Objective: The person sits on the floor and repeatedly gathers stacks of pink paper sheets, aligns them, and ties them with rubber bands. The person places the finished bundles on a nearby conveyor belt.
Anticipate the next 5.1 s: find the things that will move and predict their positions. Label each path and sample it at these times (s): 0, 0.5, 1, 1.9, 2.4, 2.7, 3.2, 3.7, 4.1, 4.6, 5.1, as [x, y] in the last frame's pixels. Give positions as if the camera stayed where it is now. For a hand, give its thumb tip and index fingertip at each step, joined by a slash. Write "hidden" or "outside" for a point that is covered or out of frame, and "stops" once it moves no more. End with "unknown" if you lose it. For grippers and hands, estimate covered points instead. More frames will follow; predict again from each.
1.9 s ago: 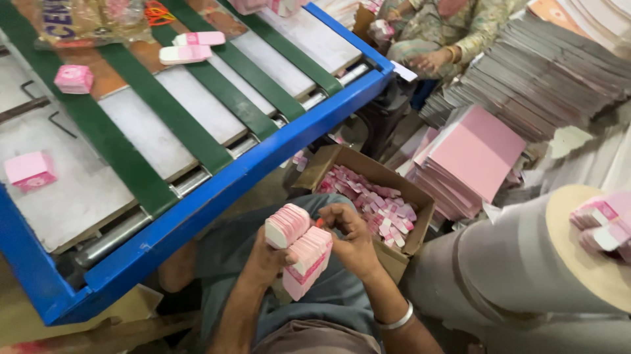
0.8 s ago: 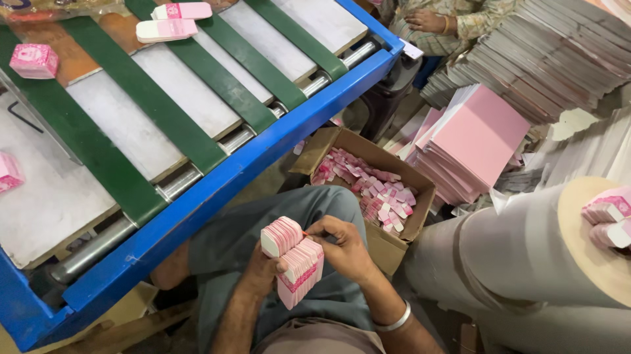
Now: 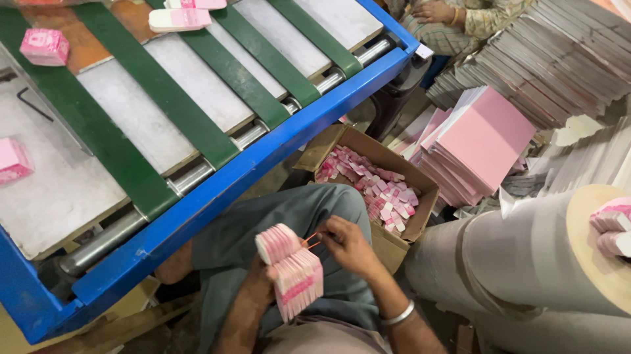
stack of pink paper carton blanks: [291, 269] [288, 241] [281, 224] [257, 227] [261, 234] [261, 229] [280, 266] [309, 278] [291, 276] [288, 260] [292, 246]
red rubber band: [313, 241] [315, 228] [298, 234] [302, 247] [304, 244] [293, 256] [325, 255] [332, 250] [318, 246] [300, 255] [300, 244]
left hand: [273, 274]/[298, 244] [295, 243]/[284, 221] [282, 222]/[277, 212] [220, 223]/[249, 204] [227, 227]/[262, 212] [225, 220]/[253, 204] [252, 254]/[286, 241] [287, 263]/[329, 250] [274, 270]/[302, 250] [290, 248]/[291, 237] [294, 232]/[286, 226]
right hand: [319, 237]/[320, 234] [331, 231]/[317, 226] [294, 275]/[280, 243] [310, 277]/[307, 265] [328, 237]/[324, 241] [301, 261]/[303, 250] [358, 239]/[358, 246] [347, 228]/[341, 228] [332, 230]/[331, 231] [318, 278]/[297, 253] [317, 268]/[300, 245]

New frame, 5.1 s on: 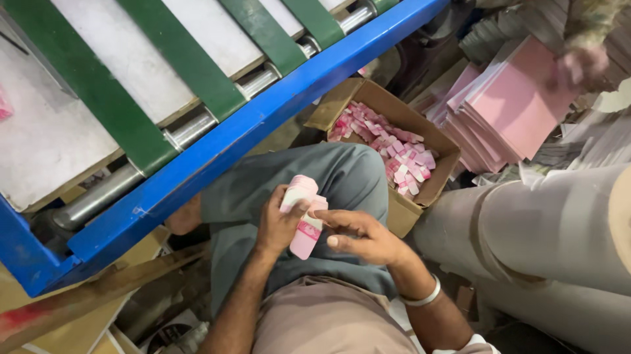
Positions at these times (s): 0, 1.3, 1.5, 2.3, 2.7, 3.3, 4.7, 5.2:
stack of pink paper carton blanks: [304, 214] [276, 198] [277, 200] [271, 228] [278, 234] [299, 256] [321, 218] [308, 202]
red rubber band: [313, 214] [310, 215] [317, 212] [321, 222] [323, 227] [327, 232] hidden [322, 228]
left hand: [307, 201]/[298, 192] [235, 181]/[264, 168] [236, 182]/[267, 174] [226, 201]/[282, 203] [239, 206]/[293, 212] [269, 238]/[319, 236] [340, 212]/[317, 194] [299, 192]/[297, 181]
right hand: [329, 241]/[312, 215] [314, 213]/[315, 212] [331, 208]/[328, 210] [364, 214]/[357, 219] [369, 238]/[339, 231] [330, 224]/[326, 224] [334, 274]/[321, 246] [316, 272]/[319, 257]

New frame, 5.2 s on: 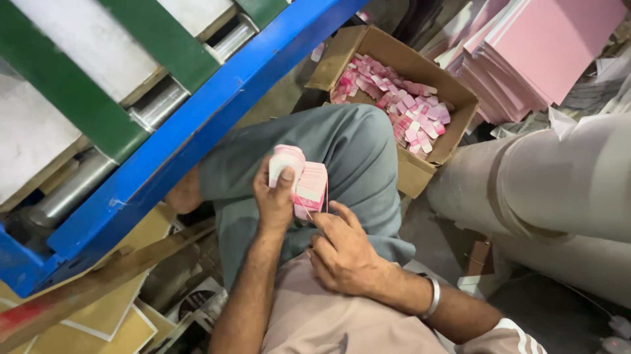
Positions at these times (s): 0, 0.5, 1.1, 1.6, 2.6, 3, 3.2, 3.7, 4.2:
stack of pink paper carton blanks: [301, 182] [292, 179] [311, 203] [318, 213] [327, 209] [325, 191] [306, 161] [312, 160] [301, 149]
red rubber band: [315, 209] [302, 203] hidden hidden hidden hidden hidden hidden hidden
left hand: [289, 172]/[289, 159] [305, 203]/[292, 166] [322, 215]/[298, 182] [338, 232]/[309, 191] [346, 235]/[320, 191] [343, 215]/[313, 171] [329, 170]/[298, 145] [334, 172]/[299, 137] [318, 153]/[290, 129]
right hand: [311, 255]/[313, 240] [318, 235]/[311, 222] [332, 187]/[328, 184] [321, 201]/[321, 197] [329, 213]/[317, 205] [337, 210]/[329, 202] [347, 194]/[345, 183] [347, 201]/[348, 198] [320, 221]/[321, 194]

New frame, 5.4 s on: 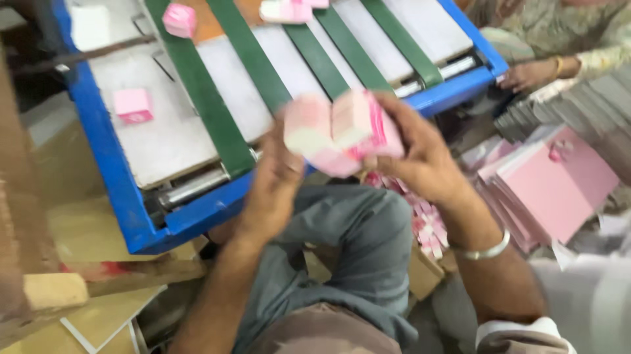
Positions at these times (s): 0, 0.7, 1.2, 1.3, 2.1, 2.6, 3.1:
stack of pink paper carton blanks: [342, 131] [282, 75] [280, 79] [280, 79] [268, 73] [270, 79] outside
left hand: [299, 160]/[282, 118] [272, 119]/[238, 60] [282, 115]/[240, 60] [281, 115]/[245, 65] [274, 113]/[247, 64] [272, 114]/[239, 53] [272, 95]/[249, 61]
right hand: [366, 167]/[373, 99] [298, 92]/[303, 26] [294, 80]/[303, 38] [290, 75]/[303, 29] [238, 85]/[251, 32] [279, 98]/[274, 48] [393, 1]/outside

